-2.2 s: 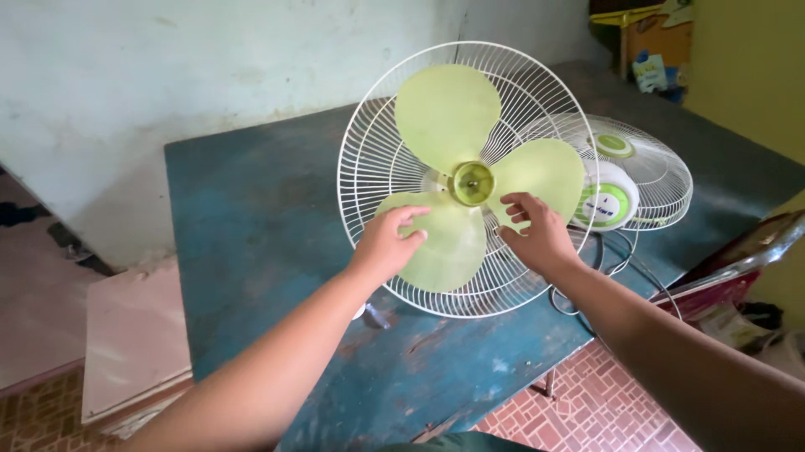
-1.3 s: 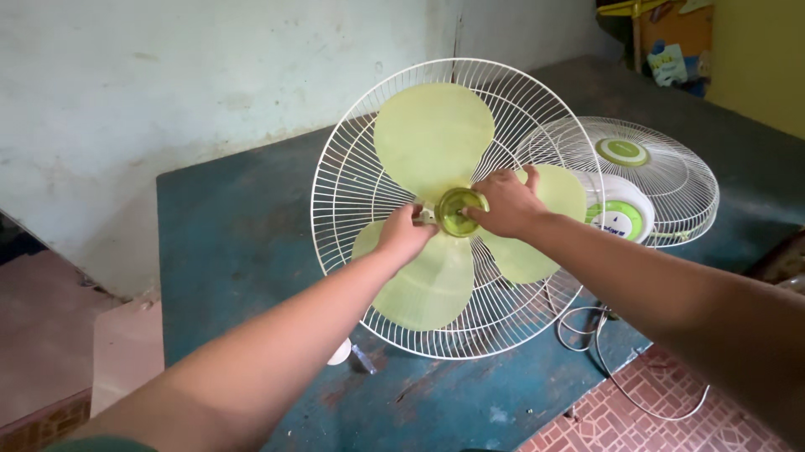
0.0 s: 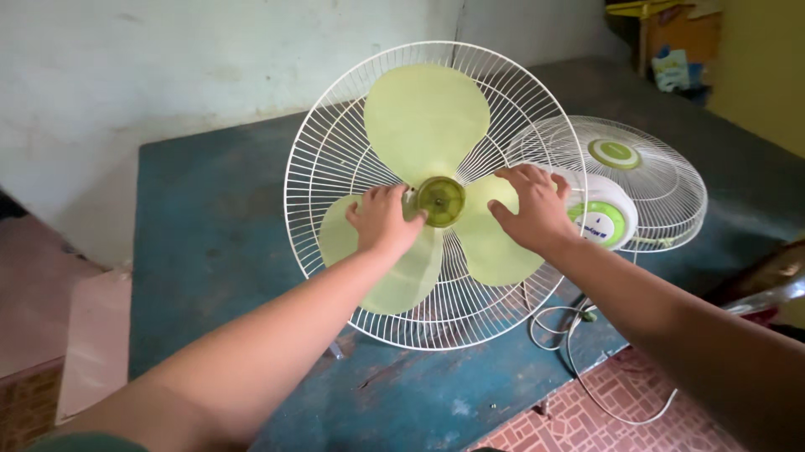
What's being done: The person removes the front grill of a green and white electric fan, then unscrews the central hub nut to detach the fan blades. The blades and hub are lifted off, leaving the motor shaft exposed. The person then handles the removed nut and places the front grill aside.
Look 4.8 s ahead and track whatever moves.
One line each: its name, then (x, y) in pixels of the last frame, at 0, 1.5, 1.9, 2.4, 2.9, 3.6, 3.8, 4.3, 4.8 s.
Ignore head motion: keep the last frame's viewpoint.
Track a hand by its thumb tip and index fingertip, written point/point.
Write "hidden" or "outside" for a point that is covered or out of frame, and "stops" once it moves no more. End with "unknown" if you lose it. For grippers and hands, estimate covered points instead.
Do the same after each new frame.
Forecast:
left hand: (422, 215)/(404, 188) (445, 208)/(450, 176) (443, 207)/(427, 191) (445, 204)/(423, 162) (443, 212)/(434, 179) (443, 209)/(447, 160) (444, 208)/(434, 160) (437, 208)/(436, 182) (432, 215)/(416, 187)
right hand: (492, 207)/(496, 174) (455, 276)/(448, 279) (454, 210)/(472, 196) (429, 273)/(424, 268) (454, 199)/(453, 165) (453, 257)/(453, 234) (449, 247)/(445, 231) (464, 209)/(467, 184) (468, 242)/(476, 225)

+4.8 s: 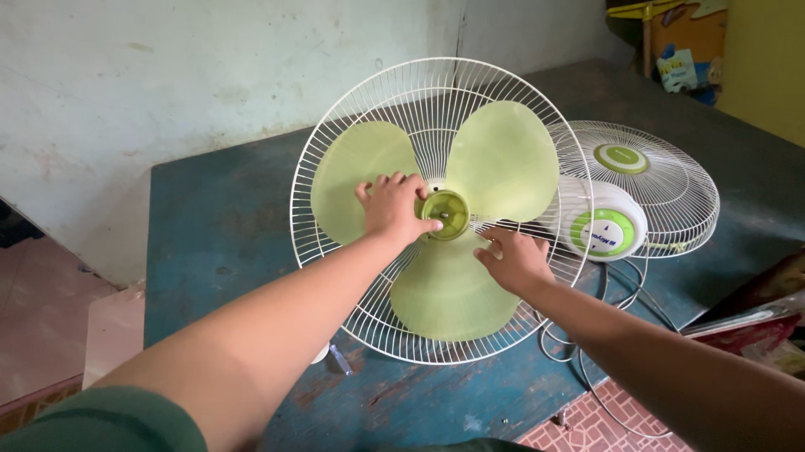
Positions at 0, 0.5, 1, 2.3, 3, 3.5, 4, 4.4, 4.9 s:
left hand: (439, 229)/(421, 200) (444, 225)/(444, 212) (443, 223)/(441, 212) (444, 216)/(436, 207) (443, 222)/(432, 210) (442, 221)/(435, 207) (439, 215)/(433, 204) (442, 217)/(435, 203) (448, 218)/(434, 193)
right hand: (476, 254)/(484, 236) (471, 235)/(476, 223) (478, 223)/(484, 201) (479, 219)/(478, 191) (481, 207)/(468, 174) (463, 225)/(465, 200) (462, 210)/(464, 197) (454, 229)/(454, 181) (449, 229)/(460, 242)

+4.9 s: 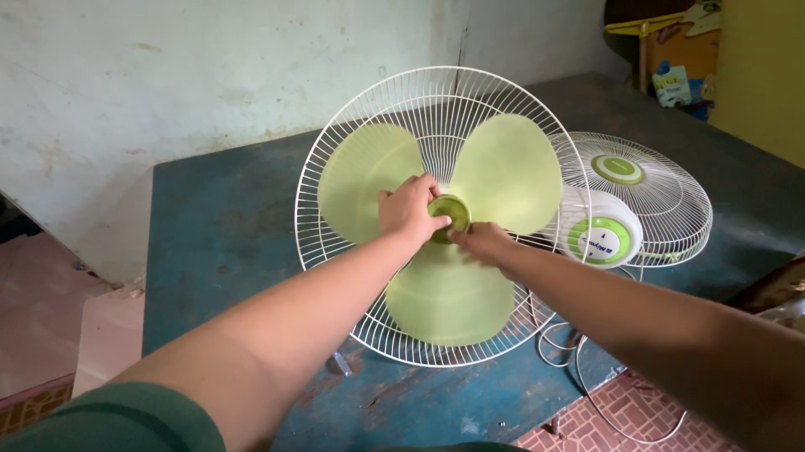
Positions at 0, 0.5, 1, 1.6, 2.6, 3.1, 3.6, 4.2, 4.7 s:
left hand: (449, 222)/(435, 198) (449, 223)/(433, 197) (436, 221)/(438, 197) (449, 223)/(425, 201) (439, 221)/(410, 175) (429, 227)/(406, 172) (438, 223)/(438, 198) (444, 223)/(437, 197) (435, 223)/(430, 188)
right hand: (449, 233)/(460, 247) (469, 220)/(475, 229) (468, 225)/(474, 226) (457, 222)/(454, 192) (456, 216)/(465, 198) (461, 220)/(473, 212) (460, 228)/(441, 168) (454, 260)/(471, 235) (472, 224)/(476, 215)

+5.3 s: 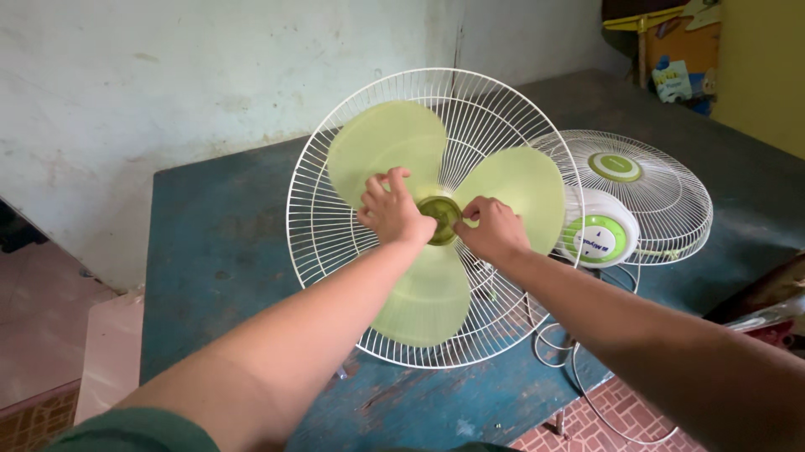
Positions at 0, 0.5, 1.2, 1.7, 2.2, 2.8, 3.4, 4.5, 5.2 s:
left hand: (423, 225)/(403, 174) (421, 228)/(416, 206) (434, 227)/(415, 207) (442, 230)/(420, 203) (435, 227)/(414, 222) (439, 225)/(418, 210) (428, 227)/(414, 201) (441, 231)/(429, 203) (433, 228)/(450, 209)
right hand: (457, 227)/(469, 216) (441, 228)/(452, 206) (436, 229)/(463, 251) (458, 230)/(435, 190) (463, 244)/(463, 239) (447, 222)/(460, 216) (440, 218)/(447, 238) (446, 229)/(439, 200) (444, 240)/(458, 233)

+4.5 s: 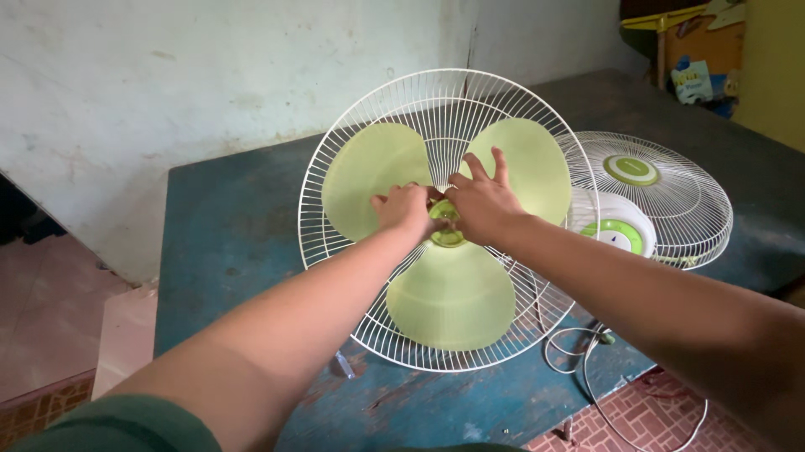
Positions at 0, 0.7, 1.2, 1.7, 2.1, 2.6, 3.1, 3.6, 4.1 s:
left hand: (451, 230)/(440, 201) (444, 227)/(461, 208) (446, 220)/(465, 203) (453, 222)/(470, 203) (448, 226)/(468, 203) (449, 223)/(430, 193) (454, 228)/(440, 209) (449, 227)/(440, 202) (437, 226)/(433, 206)
right hand: (457, 228)/(451, 199) (455, 239)/(469, 233) (453, 219)/(469, 243) (452, 226)/(470, 247) (448, 225)/(468, 244) (449, 225)/(470, 243) (448, 225)/(469, 250) (460, 223)/(476, 241) (435, 208)/(417, 196)

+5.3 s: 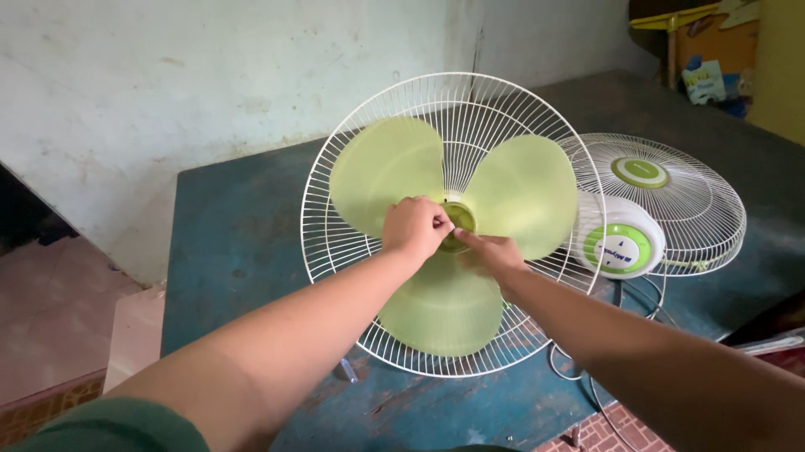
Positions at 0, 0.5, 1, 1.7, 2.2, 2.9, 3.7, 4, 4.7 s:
left hand: (449, 224)/(444, 227) (446, 228)/(443, 228) (446, 226)/(445, 227) (431, 222)/(441, 209) (432, 217)/(445, 208) (447, 233)/(459, 224) (446, 229)/(444, 231) (439, 214)/(438, 213) (451, 227)/(446, 226)
right hand: (458, 234)/(460, 250) (454, 232)/(461, 255) (453, 230)/(460, 255) (448, 237)/(464, 203) (447, 233)/(473, 226) (455, 235)/(480, 248) (451, 249)/(446, 268) (469, 209)/(481, 186) (464, 223)/(463, 179)

